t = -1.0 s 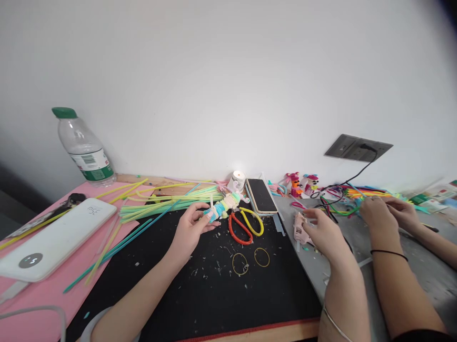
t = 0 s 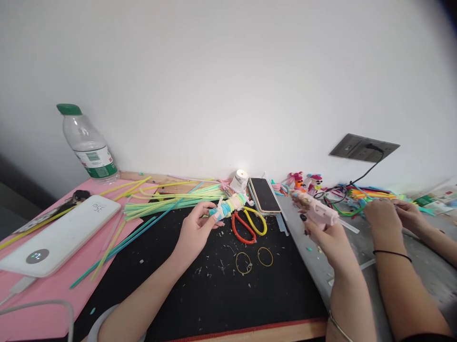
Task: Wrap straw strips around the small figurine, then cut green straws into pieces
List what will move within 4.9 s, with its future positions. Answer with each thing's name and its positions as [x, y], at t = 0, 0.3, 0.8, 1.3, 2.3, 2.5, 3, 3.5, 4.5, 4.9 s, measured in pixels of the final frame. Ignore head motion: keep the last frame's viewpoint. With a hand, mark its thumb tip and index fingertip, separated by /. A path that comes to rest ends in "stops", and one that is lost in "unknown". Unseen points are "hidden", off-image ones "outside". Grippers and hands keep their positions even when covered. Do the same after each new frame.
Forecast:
pastel pipe-cleaner figurine: [228, 206] [233, 209] [233, 210] [233, 209] [214, 200] [213, 201] [221, 212] stops
pink hot glue gun: [316, 210] [269, 222] [259, 223] [259, 224] [302, 221] [301, 223] [301, 229] stops
left hand: [218, 214]/[216, 208] [223, 219]/[223, 213] [224, 221]/[225, 215] [224, 219]/[224, 213] [207, 205]/[204, 199] [202, 209]/[200, 203] [203, 226]/[211, 219] [206, 225]/[210, 217] [209, 220]/[205, 213] [208, 219]/[206, 212]
right hand: [305, 221]/[302, 213] [264, 231]/[257, 216] [254, 233]/[247, 219] [254, 233]/[246, 218] [301, 232]/[295, 221] [306, 232]/[301, 220] [251, 216]/[247, 216] [223, 228]/[219, 234] [219, 227]/[221, 240] [218, 225]/[219, 238]

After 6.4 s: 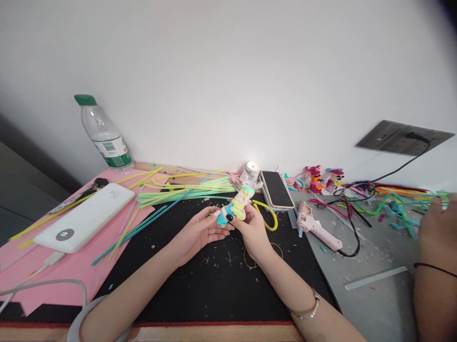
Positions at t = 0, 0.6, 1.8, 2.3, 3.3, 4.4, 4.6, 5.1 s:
pastel pipe-cleaner figurine: [237, 206] [243, 201] [242, 202] [244, 203] [234, 209] [231, 211] [232, 211] [223, 199]
left hand: [218, 211]/[224, 211] [209, 205]/[206, 213] [207, 202]/[206, 216] [214, 207]/[211, 220] [223, 219]/[225, 213] [224, 224]/[229, 216] [224, 224]/[230, 217] [217, 214]/[222, 208]
right hand: [229, 216]/[231, 204] [239, 210]/[239, 196] [238, 211]/[238, 202] [238, 211]/[240, 201] [226, 223]/[228, 205] [233, 219]/[223, 206] [233, 219]/[223, 207] [240, 210]/[237, 200]

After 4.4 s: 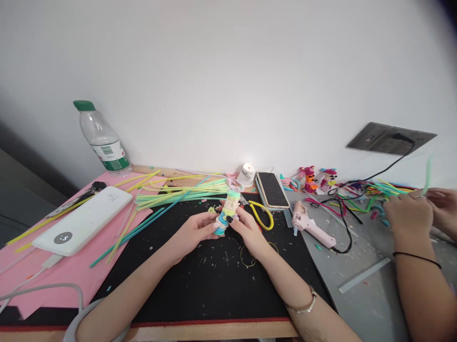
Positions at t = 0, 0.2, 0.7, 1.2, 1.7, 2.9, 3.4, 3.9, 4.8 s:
pastel pipe-cleaner figurine: [228, 211] [228, 211] [219, 200] [213, 195] stops
pink hot glue gun: [310, 226] [310, 226] [310, 226] [310, 226] [310, 226] [303, 220] [325, 202] [336, 201] [348, 206]
translucent glue stick: hidden hidden hidden [296, 228] [296, 228] [296, 228] [299, 190] [301, 191] [286, 196]
left hand: [220, 224]/[226, 216] [221, 224]/[227, 217] [214, 214]/[219, 208] [211, 210]/[211, 200] [210, 209]/[208, 199] [205, 206]/[209, 201] stops
right hand: [229, 218]/[220, 207] [228, 218]/[220, 207] [236, 210]/[233, 201] [224, 222]/[218, 210] [225, 224]/[217, 211] [307, 230]/[310, 219] [318, 215]/[323, 210] [315, 205]/[315, 205] [333, 208]/[327, 201]

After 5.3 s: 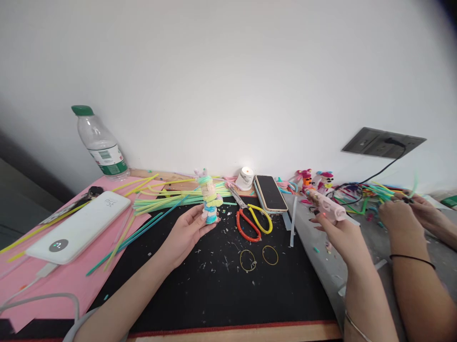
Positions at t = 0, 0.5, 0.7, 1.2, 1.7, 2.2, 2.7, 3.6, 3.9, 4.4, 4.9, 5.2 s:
pink hot glue gun: [313, 215] [279, 220] [254, 225] [249, 225] [243, 232] [261, 223] [321, 215] [315, 230] stops
left hand: [207, 213]/[211, 205] [208, 214]/[212, 205] [209, 214]/[212, 206] [210, 215]/[214, 207] [210, 214]/[215, 208] [208, 214]/[213, 209] [209, 213]/[213, 210] [210, 217]/[210, 206] [211, 216]/[211, 205] [214, 218]/[213, 207] stops

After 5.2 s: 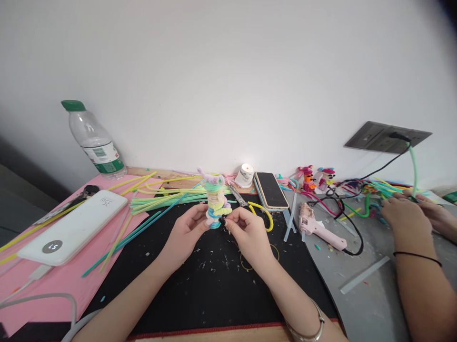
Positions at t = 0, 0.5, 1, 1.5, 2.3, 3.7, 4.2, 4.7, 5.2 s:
pastel pipe-cleaner figurine: [216, 201] [212, 200] [210, 199] [209, 197] [210, 198] [207, 197] stops
left hand: [214, 220]/[215, 207] [211, 215]/[212, 205] [209, 214]/[211, 205] stops
right hand: [226, 220]/[228, 227] [230, 221]/[226, 221] [225, 233]/[213, 218] [225, 232]/[214, 217] [224, 231]/[213, 217] [220, 235]/[213, 216] stops

